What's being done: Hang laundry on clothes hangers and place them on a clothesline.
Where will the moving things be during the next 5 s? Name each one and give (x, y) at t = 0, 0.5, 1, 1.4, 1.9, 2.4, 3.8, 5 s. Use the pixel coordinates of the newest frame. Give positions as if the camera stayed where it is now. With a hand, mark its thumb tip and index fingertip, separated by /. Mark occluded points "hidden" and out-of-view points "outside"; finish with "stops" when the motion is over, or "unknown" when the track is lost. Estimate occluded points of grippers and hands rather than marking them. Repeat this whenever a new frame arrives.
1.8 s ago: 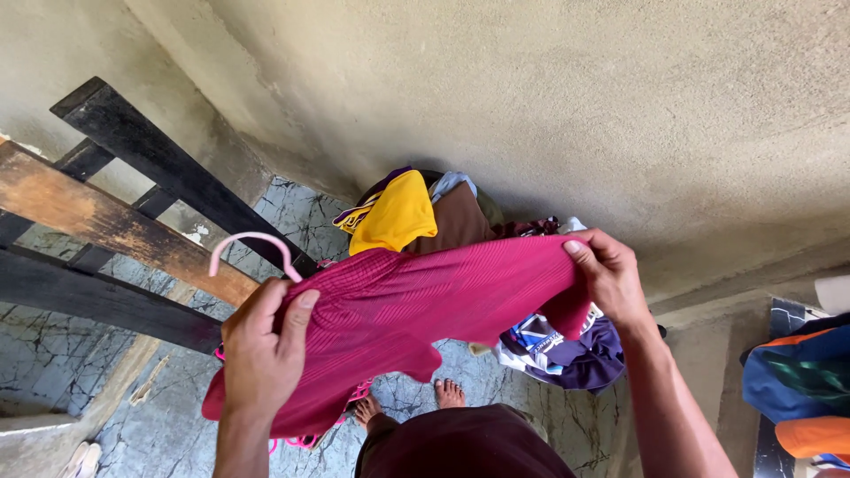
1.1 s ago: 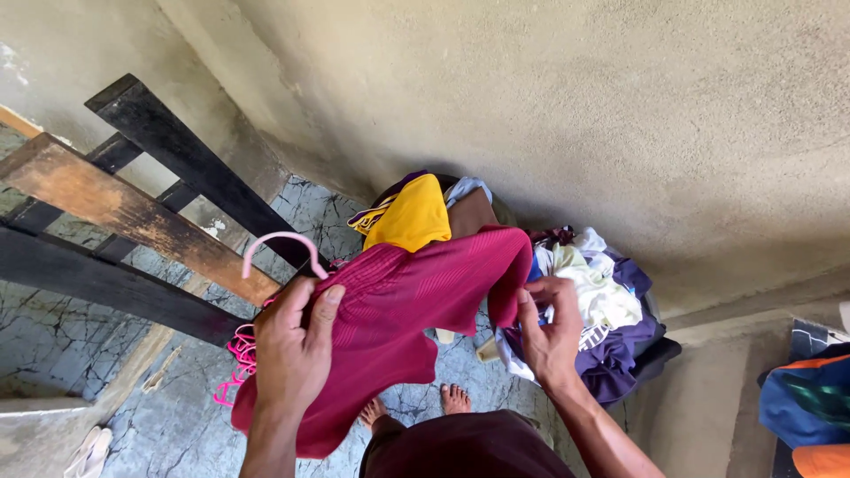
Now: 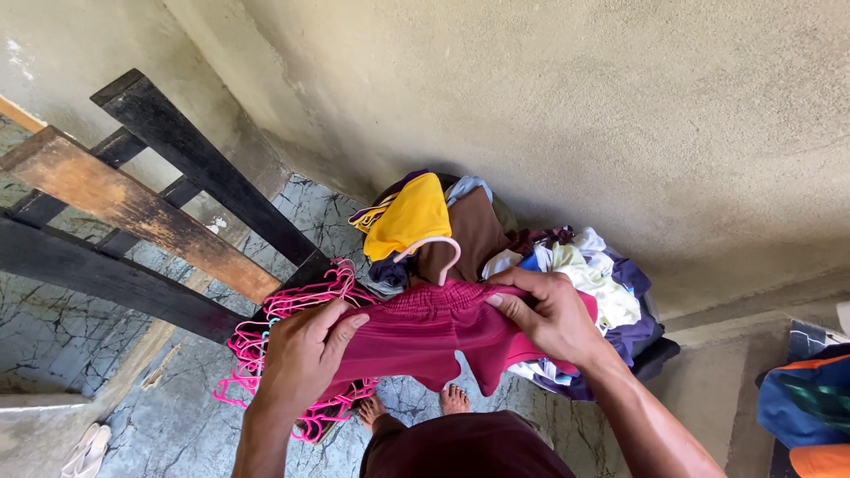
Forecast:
maroon shorts: (432, 332) (421, 317) (466, 330) (435, 382) (471, 423) outside outside outside
pale pink hanger: (444, 276) (495, 251) (495, 299) (501, 382) outside outside outside outside
left hand: (360, 316)/(350, 310) (302, 321)/(294, 310) (406, 315)/(393, 277) (408, 355)/(408, 333) (451, 416)/(460, 375) outside/(666, 464) outside outside
right hand: (490, 298)/(486, 287) (531, 286)/(522, 280) (528, 329)/(526, 323) (505, 405)/(520, 346) (527, 457)/(538, 441) outside outside outside

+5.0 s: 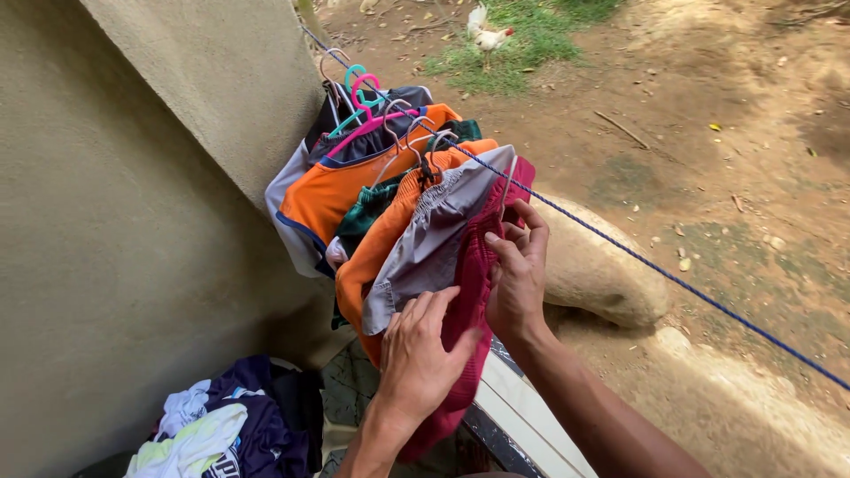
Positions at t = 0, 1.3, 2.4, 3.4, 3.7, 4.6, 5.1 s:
maroon shorts: (471, 299) (440, 308) (443, 301) (446, 323) stops
pale pink hanger: (502, 212) (452, 233) (440, 255) (376, 377) hidden hidden hidden
left hand: (479, 334)/(456, 288) (395, 299)/(394, 280) (368, 341)/(343, 314) outside outside outside outside
right hand: (493, 239)/(517, 205) (489, 235)/(476, 203) (468, 271)/(472, 244) outside outside outside outside

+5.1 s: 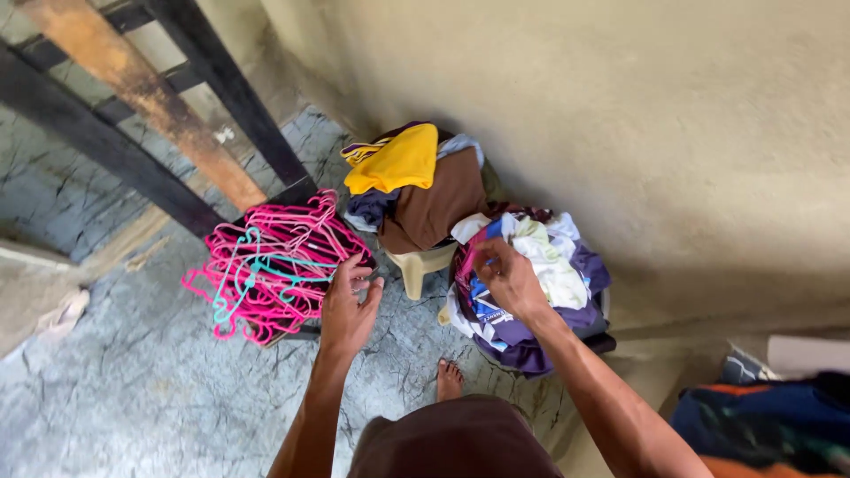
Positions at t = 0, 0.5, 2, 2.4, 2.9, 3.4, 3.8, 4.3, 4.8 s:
teal plastic hanger: (292, 271) (292, 271) (316, 255) (314, 249) (313, 228) (391, 257) (505, 238) (560, 264) (589, 229)
white and pale green underwear: (551, 266) (551, 266) (551, 266) (551, 266) (551, 266) (551, 266) (551, 266) (533, 252) (545, 230)
left hand: (379, 282)/(358, 256) (317, 300)/(299, 288) (317, 268)/(309, 267) (312, 265)/(304, 261) (303, 243)/(304, 237) (378, 249)/(383, 233) (444, 258)/(446, 253) (509, 249)/(500, 243) (566, 200)/(567, 198)
right hand: (485, 268)/(478, 250) (419, 266)/(417, 253) (338, 255)/(339, 244) (347, 263)/(351, 254) (340, 245)/(344, 212) (375, 260)/(379, 246) (491, 235)/(498, 232) (556, 264)/(556, 261) (563, 238)/(583, 223)

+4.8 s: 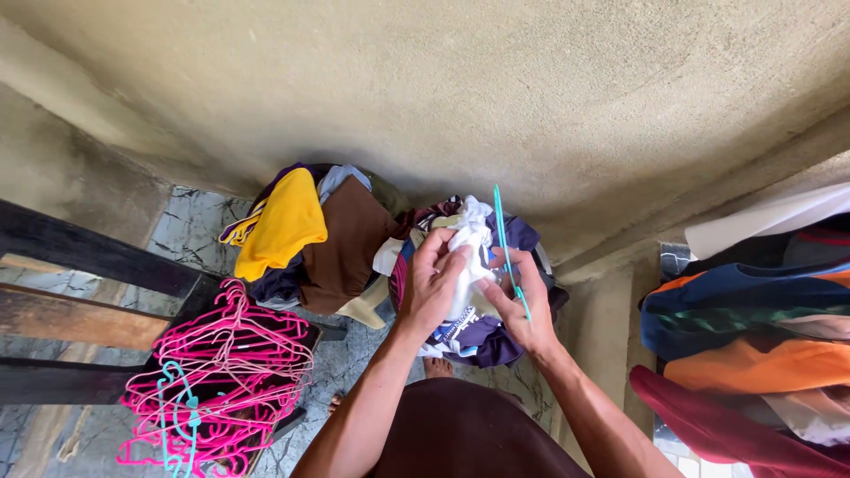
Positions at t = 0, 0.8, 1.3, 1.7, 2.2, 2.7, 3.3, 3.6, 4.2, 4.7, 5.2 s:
teal plastic hanger: (506, 252) (486, 259) (453, 303) (439, 308) (459, 307) (441, 300) (403, 272) (400, 256) (378, 317) (382, 316) (378, 329)
white and pale green underwear: (467, 259) (427, 311) (379, 327) (366, 322) (371, 323) (354, 333) (371, 336) (368, 326) (346, 324) (362, 331) (375, 346)
left hand: (466, 251)/(466, 246) (376, 336)/(374, 334) (283, 316)/(266, 318) (280, 334)/(288, 322) (314, 322)/(317, 299) (320, 326)/(325, 307) (344, 323)/(350, 308) (342, 317)/(344, 302) (280, 321)/(281, 309) (304, 339)/(288, 312) (319, 349)/(283, 312)
right hand: (483, 283)/(496, 256) (471, 278)/(478, 285) (447, 316)/(440, 299) (437, 323)/(424, 304) (441, 305)/(439, 302) (438, 295)/(439, 291) (424, 285)/(422, 279) (426, 267)/(421, 261) (404, 313)/(405, 313) (384, 315)/(393, 307) (381, 324)/(393, 316)

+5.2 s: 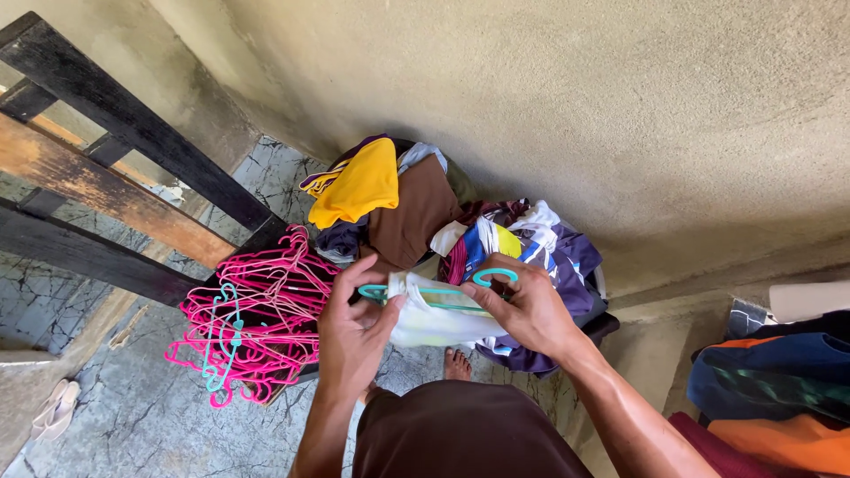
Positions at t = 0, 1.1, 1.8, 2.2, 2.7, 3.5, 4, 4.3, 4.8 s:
teal plastic hanger: (458, 295) (467, 274) (453, 284) (449, 280) (446, 277) (424, 271) (412, 248) (424, 261) (450, 277)
white and pale green underwear: (436, 316) (448, 307) (450, 311) (449, 318) (452, 296) (418, 251) (445, 239) (437, 302) (466, 274)
left hand: (398, 299)/(375, 257) (406, 296)/(406, 282) (417, 302)/(415, 285) (407, 300)/(402, 289) (404, 296)/(403, 285) (438, 275)/(428, 274) (413, 272)/(423, 261) (408, 268)/(427, 259) (437, 295)/(455, 288)
right hand: (464, 290)/(474, 286) (514, 281)/(517, 263) (509, 297)/(491, 272) (528, 289)/(525, 265) (520, 278)/(517, 259) (438, 329)/(446, 303) (455, 313)/(454, 292) (469, 277)/(463, 263) (489, 248)/(510, 216)

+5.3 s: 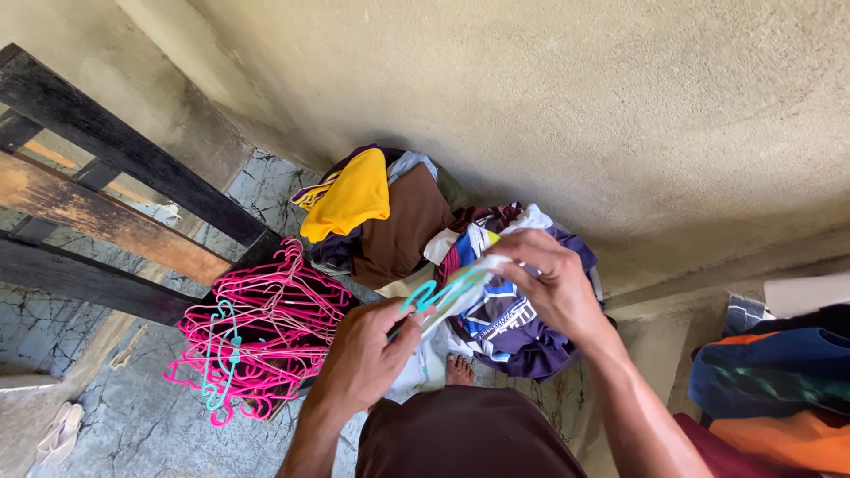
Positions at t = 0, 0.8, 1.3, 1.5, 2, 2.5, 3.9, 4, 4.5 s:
teal plastic hanger: (445, 295) (406, 229) (440, 257) (399, 275) (448, 273) (489, 286) (508, 276) (520, 283) (524, 327)
white and pale green underwear: (441, 312) (474, 305) (478, 306) (470, 319) (495, 298) (483, 293) (514, 330) (517, 324) (509, 352)
left hand: (422, 319)/(429, 306) (375, 261)/(384, 242) (458, 314)/(459, 297) (422, 296)/(423, 285) (426, 296)/(449, 287) (509, 305)/(521, 307) (496, 305)/(513, 292) (507, 322)/(519, 292) (477, 317)/(487, 286)
right hand: (492, 266)/(489, 248) (483, 274)/(470, 252) (469, 257)/(448, 268) (487, 265)/(457, 270) (515, 254)/(489, 244) (496, 272)/(480, 265) (500, 268)/(487, 272) (510, 260)/(491, 270) (487, 307)/(477, 309)

